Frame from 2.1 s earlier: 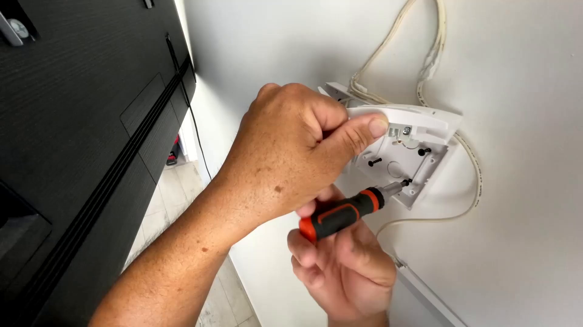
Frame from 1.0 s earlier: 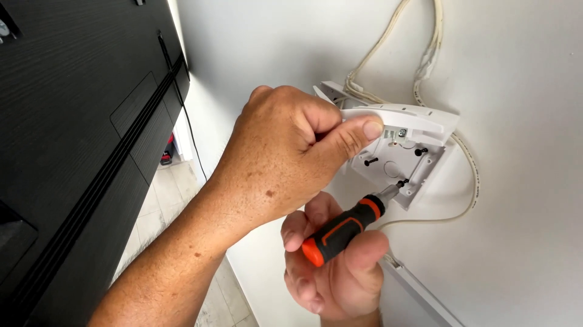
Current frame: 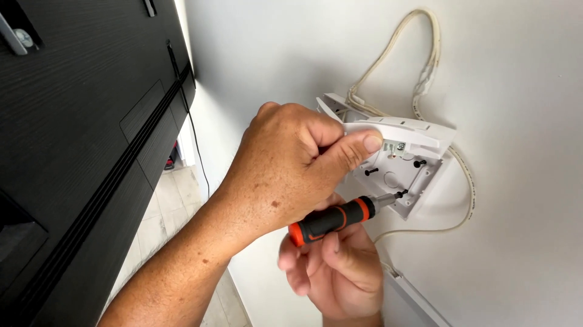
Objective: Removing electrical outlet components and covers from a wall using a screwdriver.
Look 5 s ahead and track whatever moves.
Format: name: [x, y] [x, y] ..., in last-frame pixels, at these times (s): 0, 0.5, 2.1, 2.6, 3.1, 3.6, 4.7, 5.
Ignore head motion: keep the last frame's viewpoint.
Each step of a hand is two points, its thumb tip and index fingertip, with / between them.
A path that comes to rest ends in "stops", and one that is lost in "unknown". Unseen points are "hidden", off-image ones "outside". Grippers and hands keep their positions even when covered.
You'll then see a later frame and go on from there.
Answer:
orange and black screwdriver: [343, 216] [359, 232] [374, 6] [451, 194] [432, 206] [437, 167] [456, 161] [459, 165]
white outlet cover plate: [395, 135] [395, 138] [375, 133] [379, 140] [372, 145] [380, 150] [393, 145] [394, 147]
left hand: [378, 135]/[303, 180] [375, 138]/[299, 170] [365, 135]/[301, 177] [370, 143]/[302, 191] [358, 149]/[300, 193] [358, 205]/[343, 220] [378, 166]/[366, 199] [371, 166]/[366, 193]
right hand: [329, 241]/[315, 208] [384, 259]/[329, 234] [344, 21]/[434, 37] [503, 141]/[439, 139] [479, 139]/[456, 157] [488, 147]/[498, 164] [495, 141]/[498, 157] [501, 136]/[512, 167]

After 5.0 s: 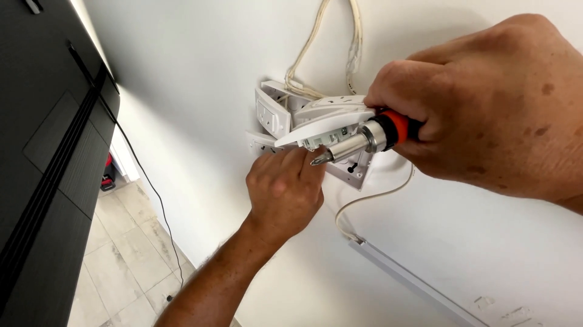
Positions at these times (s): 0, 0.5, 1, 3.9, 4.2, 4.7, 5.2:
left hand: [309, 147]/[309, 173] [309, 164]/[309, 168] [325, 159]/[305, 165] [333, 178]/[347, 159] [345, 176]/[342, 169] [330, 169]/[346, 164] [334, 166]/[342, 165]
right hand: [412, 100]/[424, 126] [409, 105]/[434, 124] [409, 100]/[430, 120] [403, 103]/[402, 120] [408, 105]/[403, 124] [408, 105]/[408, 122] [417, 104]/[427, 129]

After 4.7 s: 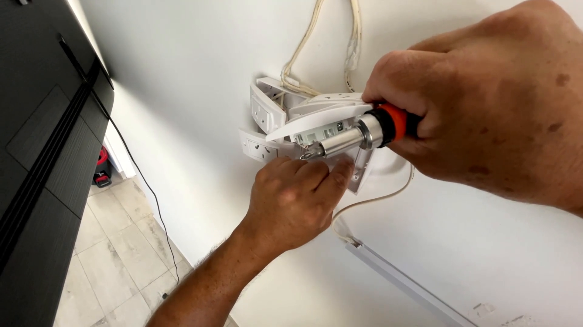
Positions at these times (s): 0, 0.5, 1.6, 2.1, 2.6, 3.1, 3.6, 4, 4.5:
left hand: [328, 167]/[345, 162] [332, 163]/[340, 163] [329, 165]/[316, 194] [285, 239]/[279, 251] [323, 173]/[321, 175] [311, 160]/[305, 182] [321, 149]/[298, 176] [321, 143]/[297, 175] [325, 140]/[302, 170]
right hand: [408, 102]/[408, 120] [418, 101]/[427, 126] unknown

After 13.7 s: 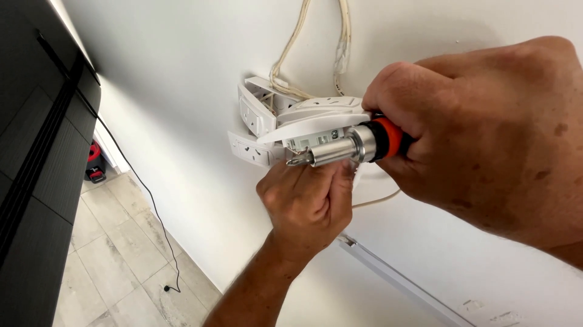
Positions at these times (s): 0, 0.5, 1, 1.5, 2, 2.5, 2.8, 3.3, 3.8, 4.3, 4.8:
orange and black screwdriver: hidden hidden [382, 138] [369, 138] [356, 136] [351, 135] [350, 137] [349, 139] [349, 141] [351, 141] [354, 141]
white outlet cover plate: hidden hidden [315, 124] [304, 127] [294, 128] [293, 124] [293, 128] [292, 129] [292, 131] stops
left hand: [341, 158]/[342, 162] [342, 154]/[329, 176] [274, 189]/[279, 189] [258, 259]/[267, 251] [295, 159]/[286, 169] [303, 148]/[281, 191] [299, 149]/[278, 192] [301, 153]/[281, 188] [299, 154]/[285, 188] [301, 155]/[286, 183] [298, 154]/[285, 190]

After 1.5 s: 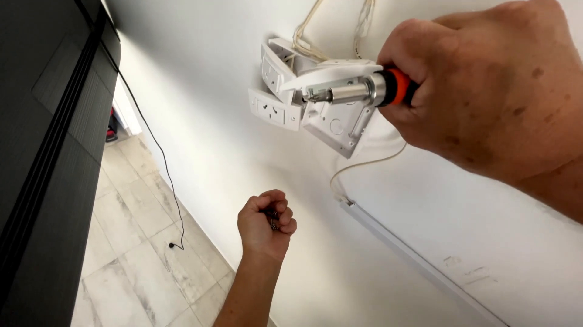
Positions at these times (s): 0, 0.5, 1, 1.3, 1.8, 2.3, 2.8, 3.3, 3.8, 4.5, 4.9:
orange and black screwdriver: [385, 88] [374, 87] [370, 85] [368, 88] [368, 89] [368, 90] [369, 91] stops
left hand: [271, 203]/[280, 196] [317, 108]/[309, 116] [326, 98]/[304, 132] [323, 98]/[301, 133] [323, 103]/[303, 130] [321, 103]/[307, 131] [323, 104]/[308, 127] [321, 103]/[307, 133] [324, 98]/[307, 132] [322, 100]/[307, 130] [315, 107]/[308, 130]
right hand: [410, 73]/[431, 90] [395, 76]/[423, 87] [383, 83]/[421, 84] [382, 88]/[415, 81] [388, 80]/[417, 86] [387, 81]/[420, 85] [389, 83]/[415, 86] [392, 82]/[426, 86] [386, 80]/[429, 86] [390, 84]/[424, 86] [392, 88]/[420, 86]

